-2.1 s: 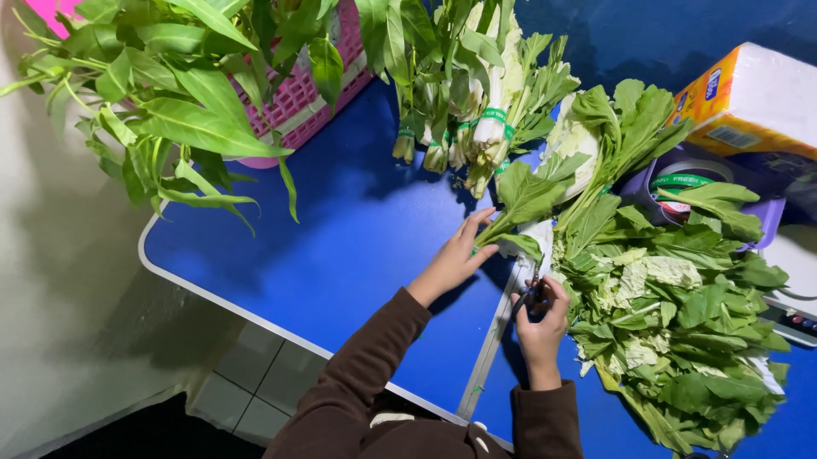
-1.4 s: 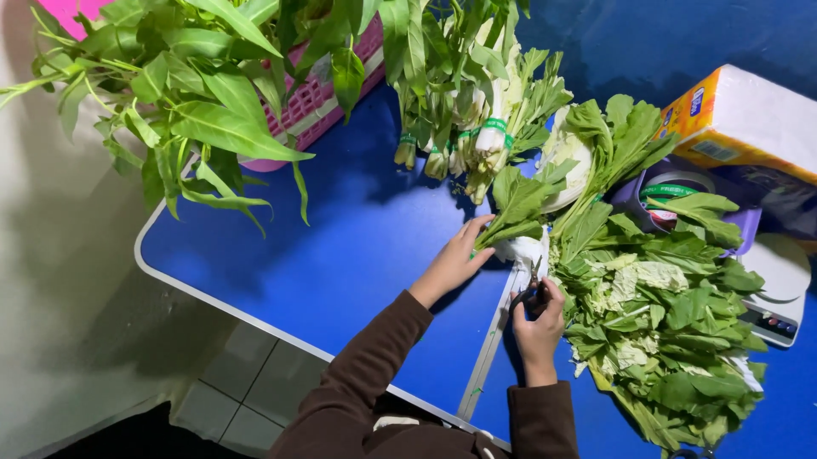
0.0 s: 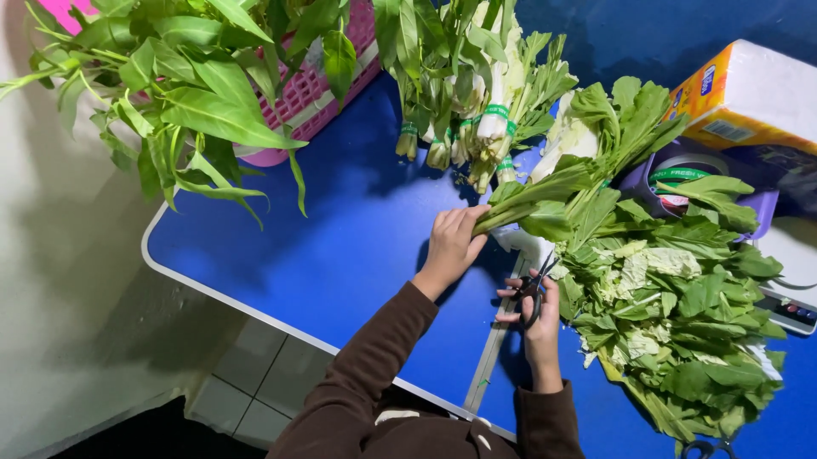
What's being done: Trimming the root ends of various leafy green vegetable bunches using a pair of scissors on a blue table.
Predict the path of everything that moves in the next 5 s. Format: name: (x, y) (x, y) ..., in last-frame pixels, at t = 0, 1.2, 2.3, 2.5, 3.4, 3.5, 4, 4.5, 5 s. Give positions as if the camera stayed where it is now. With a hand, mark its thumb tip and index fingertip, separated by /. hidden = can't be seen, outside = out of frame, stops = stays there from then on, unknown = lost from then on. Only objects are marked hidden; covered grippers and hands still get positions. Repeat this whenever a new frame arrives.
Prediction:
black-handled scissors: (535, 288) (528, 282) (528, 282) (530, 282) (537, 281) (539, 280) stops
banded bunch of leafy greens: (521, 207) (531, 235) (528, 233) (535, 238) (538, 238) (538, 241) (534, 238) (535, 237) (528, 229)
left hand: (481, 233)/(487, 212) (526, 271)/(508, 250) (526, 265)/(507, 248) (524, 274)/(511, 253) (525, 276)/(512, 257) (525, 279)/(513, 259) (523, 274)/(509, 255) (519, 270)/(507, 249) (513, 264)/(501, 247)
right hand: (527, 295)/(532, 273) (522, 283)/(525, 269) (518, 283)/(523, 266) (521, 282)/(525, 268) (526, 284)/(525, 272) (534, 282)/(532, 271) (532, 281)/(532, 268) (544, 273)/(541, 263) (545, 272)/(540, 262)

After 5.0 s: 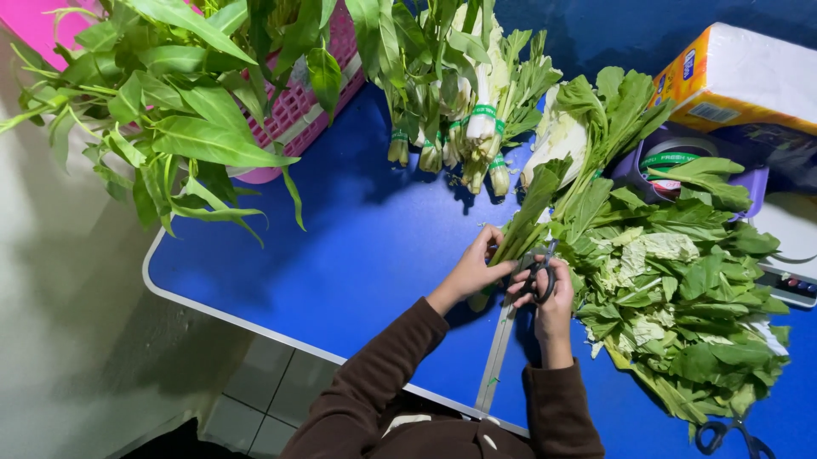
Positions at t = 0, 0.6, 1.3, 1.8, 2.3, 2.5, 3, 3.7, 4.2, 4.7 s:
black-handled scissors: (543, 272) (509, 303) (551, 278) (584, 279) (531, 294) (533, 283) (551, 270) (539, 289) (521, 295) (509, 302)
banded bunch of leafy greens: (523, 226) (515, 222) (520, 225) (514, 221) (485, 208) (486, 208) (487, 210) (505, 216) (508, 226) (511, 228)
left hand: (511, 261)/(498, 245) (507, 257)/(492, 241) (511, 260)/(496, 245) (505, 254)/(490, 241) (490, 234)/(468, 227) (486, 235)/(471, 225) (489, 237)/(473, 227) (497, 251)/(481, 235) (500, 260)/(485, 243) (508, 260)/(496, 242)
right hand: (544, 268)/(539, 257) (509, 300)/(499, 288) (581, 279)/(543, 265) (605, 277)/(576, 260) (529, 319)/(540, 290) (537, 310)/(533, 289) (545, 285)/(553, 255) (534, 293)/(537, 270) (514, 308)/(518, 280) (502, 309)/(505, 282)

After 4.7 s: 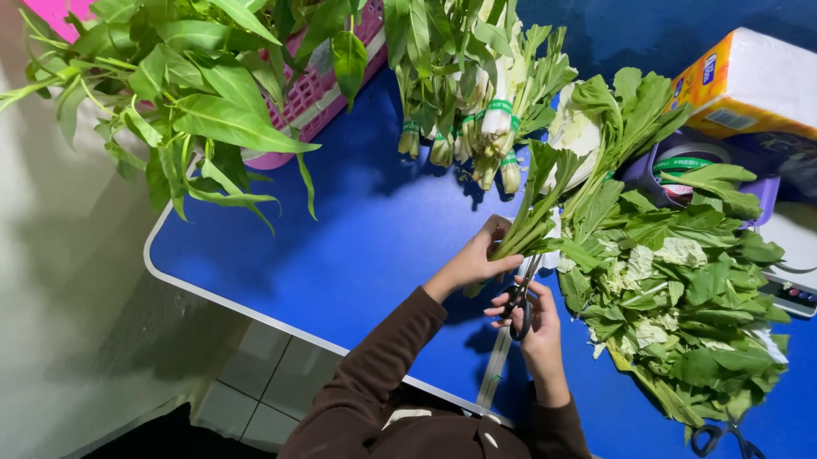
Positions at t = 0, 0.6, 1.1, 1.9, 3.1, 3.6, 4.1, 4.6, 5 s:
black-handled scissors: (521, 300) (532, 292) (536, 282) (535, 287) (551, 280) (556, 284) (555, 285) (573, 293) (572, 291)
banded bunch of leafy greens: (526, 226) (529, 221) (530, 235) (516, 223) (524, 229) (524, 184) (477, 87) stops
left hand: (522, 258)/(510, 239) (515, 244)/(510, 241) (525, 259)/(511, 248) (508, 233)/(501, 223) (510, 234)/(516, 232) (531, 220)/(526, 164) (554, 97)/(550, 49) (575, 187)/(580, 193) (597, 198)/(591, 193)
right hand: (514, 307)/(516, 279) (522, 302)/(537, 278) (528, 295)/(543, 273) (524, 300)/(540, 276) (538, 287)/(555, 272) (545, 288)/(561, 275) (543, 291)/(560, 274) (566, 293)/(581, 283) (564, 293)/(581, 283)

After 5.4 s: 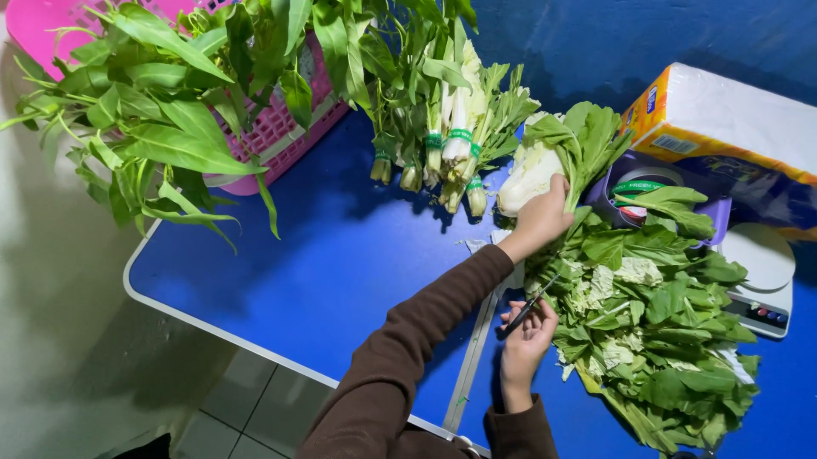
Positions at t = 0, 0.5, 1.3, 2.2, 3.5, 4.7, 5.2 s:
black-handled scissors: (529, 309) (522, 309) (521, 308) (600, 306) (526, 299) (517, 306) (550, 228)
loose mustard green stalk: (574, 182) (540, 169) (571, 193) (549, 190) (494, 265) (463, 216) (484, 223)
left hand: (567, 213)/(565, 194) (522, 187)/(530, 166) (565, 229)/(564, 184) (528, 225)/(527, 183) (435, 254)/(448, 252) (456, 265)/(466, 248) (460, 276)/(467, 257)
right hand: (518, 311)/(535, 300) (514, 311)/(531, 299) (509, 307)/(526, 298) (612, 312)/(604, 297) (514, 318)/(520, 299) (511, 312)/(518, 299) (524, 221)/(565, 211)

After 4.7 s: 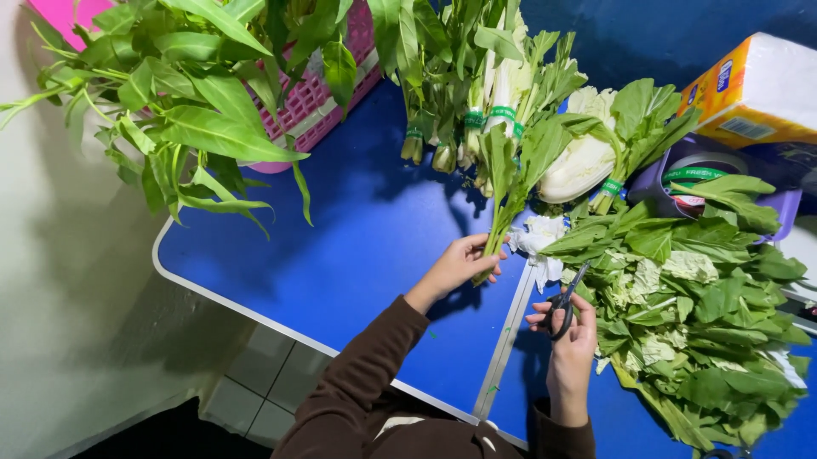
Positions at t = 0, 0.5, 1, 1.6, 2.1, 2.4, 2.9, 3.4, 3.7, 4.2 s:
black-handled scissors: (564, 303) (609, 223) (596, 181) (604, 193) (620, 212) (625, 221) (617, 239) (620, 257) (610, 270) (531, 285)
loose mustard green stalk: (508, 204) (529, 211) (529, 211) (524, 224) (526, 226) (531, 228) (527, 229) (525, 233) (521, 230) (530, 230)
left hand: (499, 257)/(509, 238) (500, 268)/(508, 247) (495, 263)/(504, 245) (501, 275)/(517, 267) (498, 276)/(515, 263) (500, 278)/(516, 267) (499, 277)/(513, 263) (501, 273)/(518, 269) (505, 281)/(520, 272) (510, 285)/(517, 280)
right hand: (559, 310)/(564, 295) (580, 213)/(627, 204) (578, 170)/(612, 155) (577, 184)/(607, 183) (601, 205)/(613, 205) (609, 219)/(610, 213) (597, 230)/(619, 227) (603, 244)/(626, 247) (590, 259)/(615, 259) (511, 292)/(542, 265)

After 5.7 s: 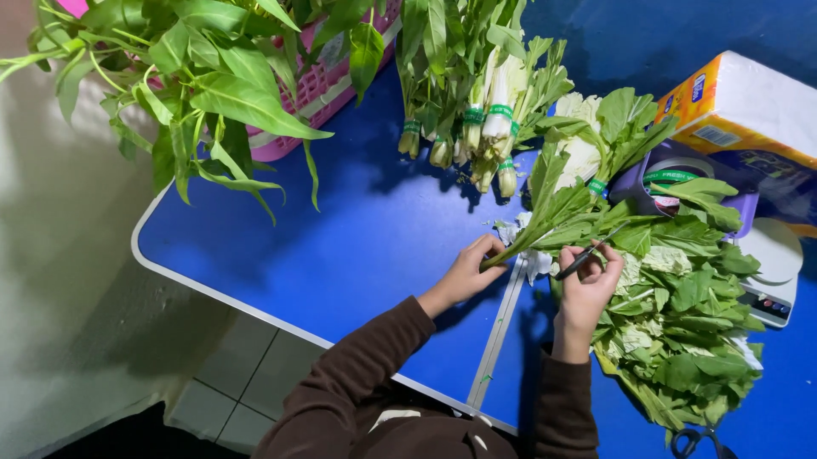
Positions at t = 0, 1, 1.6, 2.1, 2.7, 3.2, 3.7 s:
black-handled scissors: (585, 256) (590, 248) (591, 260) (574, 277) (516, 278) (528, 276) (527, 278)
loose mustard green stalk: (541, 226) (529, 234) (538, 240) (533, 236) (507, 236) stops
left hand: (505, 268)/(503, 258) (510, 270)/(506, 243) (504, 256)/(515, 254) (482, 252)/(494, 228) (505, 255)/(499, 255) (503, 262)/(499, 258) (504, 262)/(500, 260)
right hand: (566, 248)/(601, 238) (569, 239)/(594, 236) (573, 250)/(597, 248) (560, 268)/(578, 263) (502, 284)/(518, 264) (514, 279)/(524, 265) (514, 277)/(525, 265)

